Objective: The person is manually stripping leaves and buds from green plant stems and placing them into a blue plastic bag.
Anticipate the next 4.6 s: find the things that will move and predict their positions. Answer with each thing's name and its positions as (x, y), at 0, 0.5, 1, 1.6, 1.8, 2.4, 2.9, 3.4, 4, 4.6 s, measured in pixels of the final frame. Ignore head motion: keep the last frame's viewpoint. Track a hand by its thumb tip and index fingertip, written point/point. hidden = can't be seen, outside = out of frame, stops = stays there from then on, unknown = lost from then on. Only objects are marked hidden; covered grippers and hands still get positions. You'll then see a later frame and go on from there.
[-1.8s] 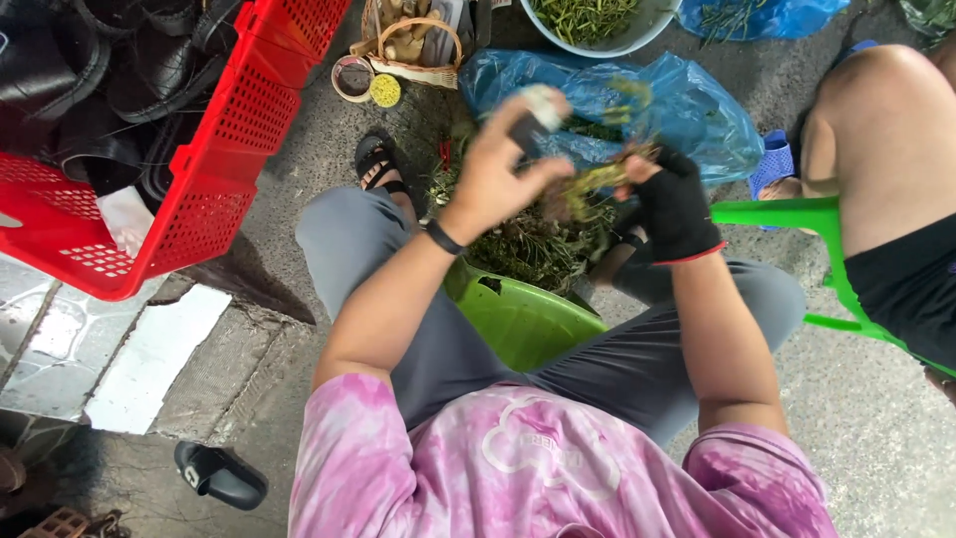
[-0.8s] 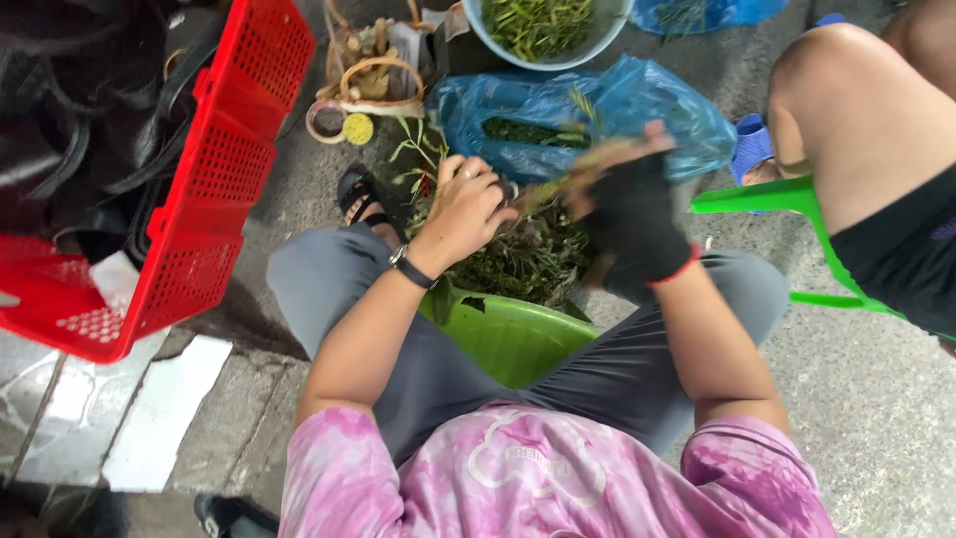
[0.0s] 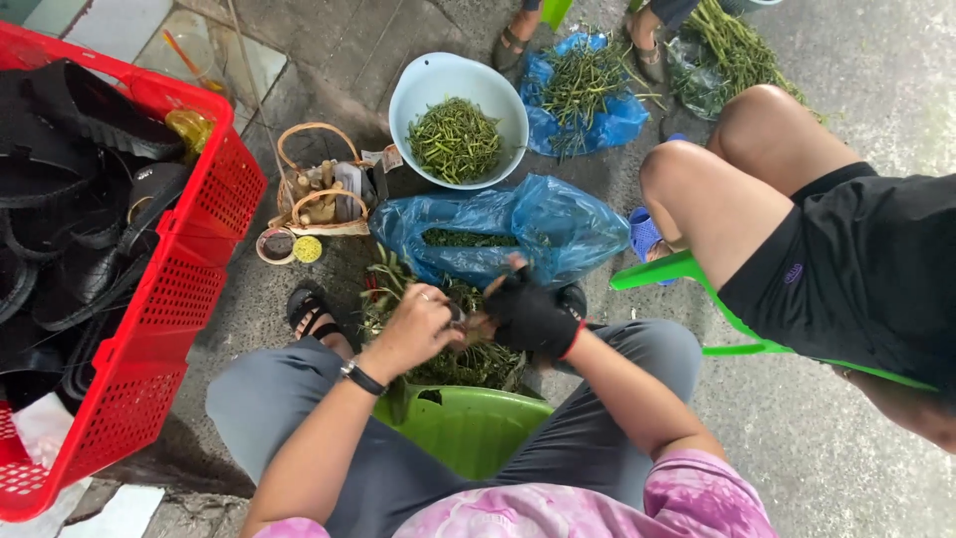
green plant stalk with brown roots: (466, 324) (465, 327) (459, 324) (454, 313) (450, 306) (438, 301) (444, 305) (443, 303) (450, 288) (410, 269)
left hand: (459, 339)/(442, 329) (465, 341)/(447, 327) (459, 335)/(440, 325) (442, 325)/(430, 315) (442, 317)/(427, 312) (427, 310)/(416, 306) (441, 313)/(421, 308) (439, 314)/(422, 309) (439, 293)/(422, 282) (411, 263)/(398, 262)
right hand: (479, 324)/(486, 310) (474, 336)/(473, 325) (475, 327)/(470, 321) (479, 314)/(484, 299) (491, 281)/(487, 290) (486, 305)/(500, 298) (480, 291)/(484, 285) (491, 313)/(489, 296) (508, 278)/(508, 269) (524, 171)/(525, 169)

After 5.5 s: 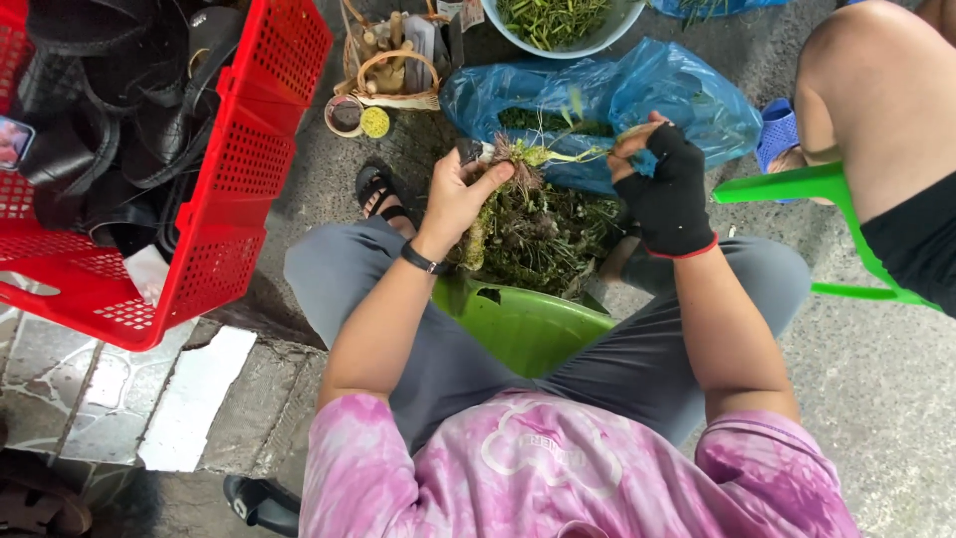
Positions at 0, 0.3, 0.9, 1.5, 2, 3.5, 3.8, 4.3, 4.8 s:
green plant stalk with brown roots: (508, 161) (528, 168) (528, 170) (520, 163) (519, 165) (449, 160) (490, 178) (566, 173) (551, 149)
left hand: (510, 166)/(494, 154) (520, 176)/(506, 164) (523, 180)/(508, 166) (518, 165)/(496, 158) (516, 172)/(491, 169) (421, 133)/(462, 116) (474, 134)/(500, 114) (519, 158)/(517, 156) (539, 178)/(514, 184)
right hand: (609, 154)/(620, 151) (589, 174)/(582, 153) (558, 186)/(574, 179) (572, 191)/(562, 176) (568, 193)/(577, 162) (535, 196)/(528, 192) (524, 199)/(532, 172) (586, 157)/(572, 155) (548, 199)/(554, 188)

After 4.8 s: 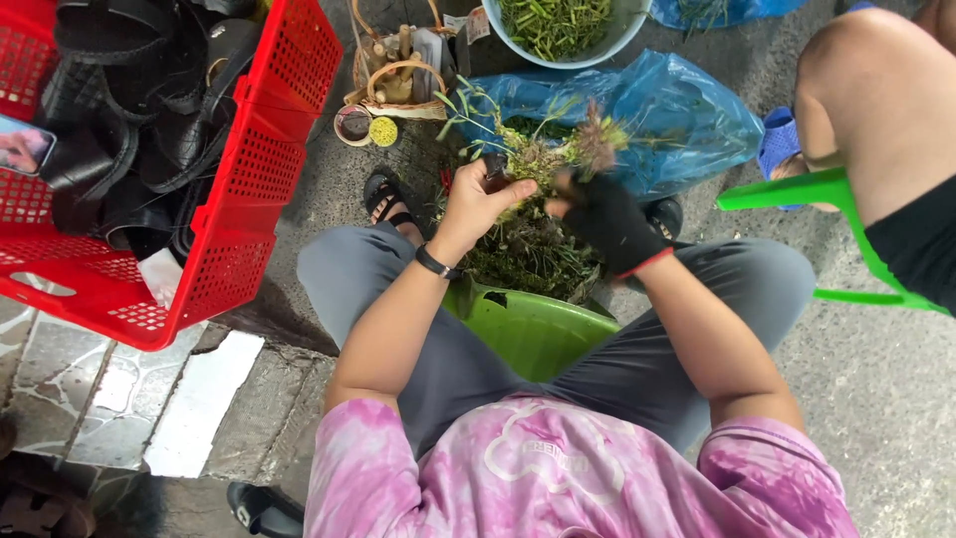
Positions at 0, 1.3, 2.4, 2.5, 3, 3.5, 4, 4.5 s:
green plant stalk with brown roots: (550, 157) (538, 187) (535, 195) (538, 198) (544, 190) (543, 177) (533, 180) (506, 165)
left hand: (539, 185)/(514, 190) (512, 205)/(496, 201) (516, 218)/(504, 207) (526, 222)/(514, 211) (533, 216)/(520, 216) (545, 197)/(525, 203) (530, 204)/(519, 193) (506, 173)/(498, 169)
right hand: (548, 205)/(554, 195) (590, 179)/(600, 176) (576, 204)/(575, 190) (573, 203)/(573, 190) (569, 203)/(569, 187) (573, 185)/(581, 172) (604, 172)/(600, 177) (594, 179)/(580, 179)

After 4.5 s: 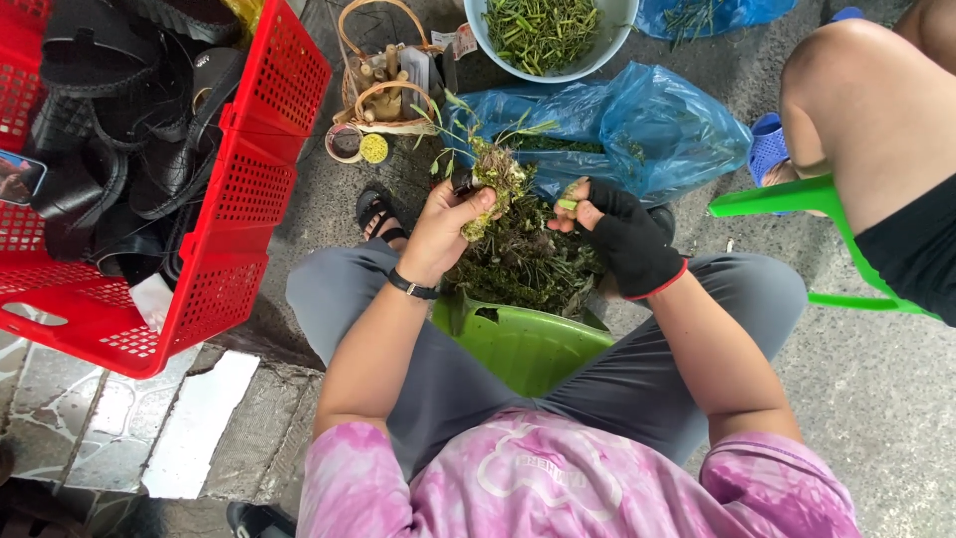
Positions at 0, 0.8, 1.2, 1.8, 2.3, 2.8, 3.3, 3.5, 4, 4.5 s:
green plant stalk with brown roots: (491, 185) (488, 181) (513, 161) (532, 127) (516, 162) (512, 178) (512, 179) (513, 180) (495, 175) (526, 219)
short pale green stem piece: (568, 205) (594, 184) (594, 192) (594, 203) (594, 212) (596, 213) (607, 200) (606, 204) (565, 219) hidden
left hand: (491, 194)/(483, 189) (491, 194)/(484, 186) (512, 181)/(505, 170) (512, 165)/(514, 147) (522, 198)/(503, 191) (522, 210)/(477, 193) (521, 209)/(498, 205) (524, 210)/(500, 207) (505, 186)/(493, 187) (502, 271)/(490, 244)
right hand: (577, 200)/(564, 200) (593, 194)/(605, 184) (584, 185)/(583, 169) (561, 217)/(575, 221) (588, 220)/(603, 206) (593, 220)/(605, 204) (601, 210)/(606, 193) (602, 212)/(598, 196) (559, 241)/(565, 213) (633, 206)/(635, 194)

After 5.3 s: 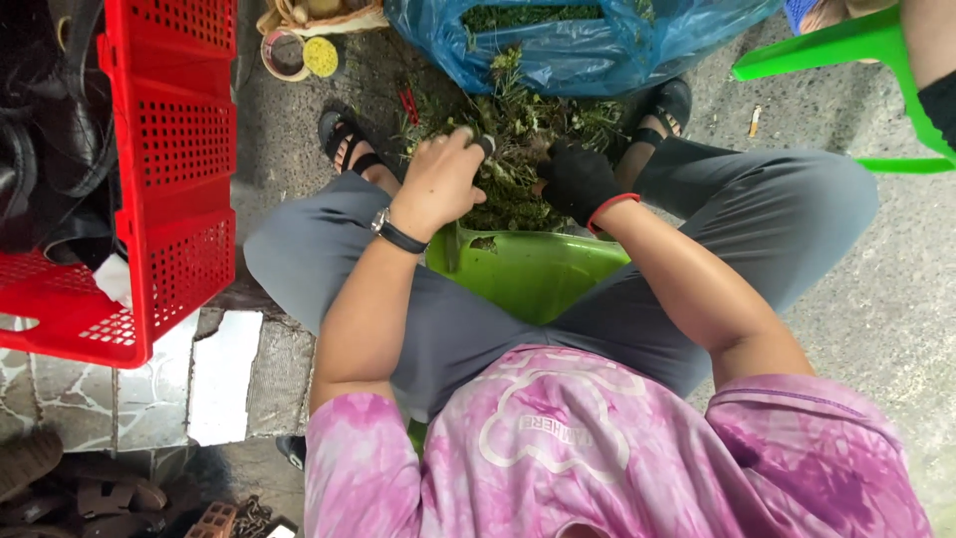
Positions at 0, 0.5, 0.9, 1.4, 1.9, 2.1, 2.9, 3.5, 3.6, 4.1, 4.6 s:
bushy green plant with long pale stem: hidden hidden hidden hidden hidden hidden (537, 28) (562, 30) (570, 40) (640, 21) (587, 74)
large blue plastic bag: (580, 30) (580, 30) outside (588, 7) (591, 5) (587, 9) outside stops
left hand: (484, 192)/(477, 161) (494, 187)/(481, 161) (499, 210)/(494, 189) (501, 214)/(492, 197) (502, 215)/(496, 198) (502, 218)/(497, 201) (502, 209)/(496, 189) (496, 194)/(485, 165) (490, 189)/(478, 159) (494, 180)/(478, 159) (521, 132)/(504, 118)
right hand: (548, 188)/(538, 167) (557, 148)/(562, 137) (539, 46)/(530, 31) (495, 101)/(501, 92) (513, 36)/(520, 42) (514, 47)/(527, 43) (556, 39)/(545, 25) (589, 53)/(589, 30) (606, 63)/(601, 41) (711, 39)/(718, 11) (626, 90)/(614, 40)

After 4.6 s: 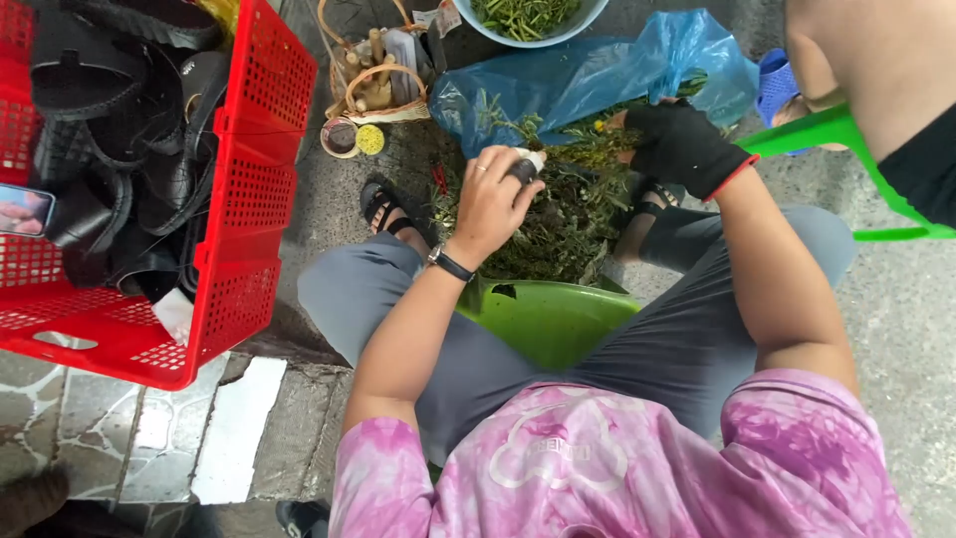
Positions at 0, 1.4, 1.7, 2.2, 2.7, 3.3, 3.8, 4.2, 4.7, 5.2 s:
bushy green plant with long pale stem: (595, 145) (572, 127) (515, 120) (510, 127) (508, 135) (500, 135) (490, 125) (452, 119) (463, 118) (469, 124)
left hand: (543, 183)/(529, 174) (567, 168)/(540, 175) (528, 164)/(495, 178) (529, 157)/(504, 177) (525, 183)/(503, 163) (526, 171)/(498, 138) (531, 176)/(506, 150) (498, 152)/(465, 121) (500, 160)/(462, 117) (502, 175)/(470, 135)
right hand: (628, 157)/(616, 120) (590, 150)/(601, 150) (618, 112)/(620, 104) (550, 174)/(552, 160) (563, 176)/(562, 158) (559, 176)/(566, 156) (561, 178)/(565, 163) (573, 164)/(576, 150) (554, 169)/(550, 155) (560, 154)/(563, 141)

